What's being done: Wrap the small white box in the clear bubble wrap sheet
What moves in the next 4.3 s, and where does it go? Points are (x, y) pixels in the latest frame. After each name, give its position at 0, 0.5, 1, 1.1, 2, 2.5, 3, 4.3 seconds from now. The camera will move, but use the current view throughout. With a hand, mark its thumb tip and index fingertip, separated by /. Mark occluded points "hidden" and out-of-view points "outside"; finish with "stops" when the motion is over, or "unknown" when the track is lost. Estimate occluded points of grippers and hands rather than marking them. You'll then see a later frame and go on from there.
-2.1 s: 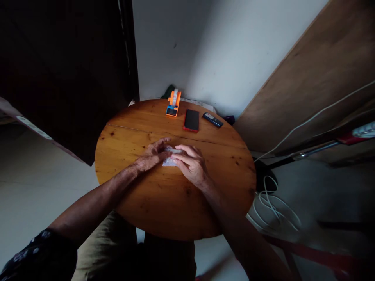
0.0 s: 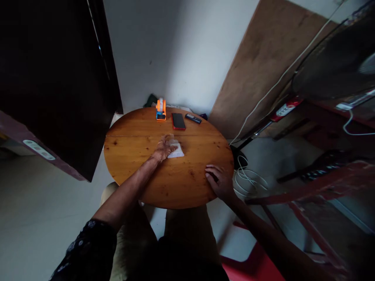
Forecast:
right hand: (207, 173)/(203, 171) (205, 173)/(202, 171) (205, 174)/(202, 172) (205, 174)/(202, 172) (206, 175)/(202, 173) (190, 150)/(188, 149) (172, 138)/(173, 141) (177, 147)/(174, 151)

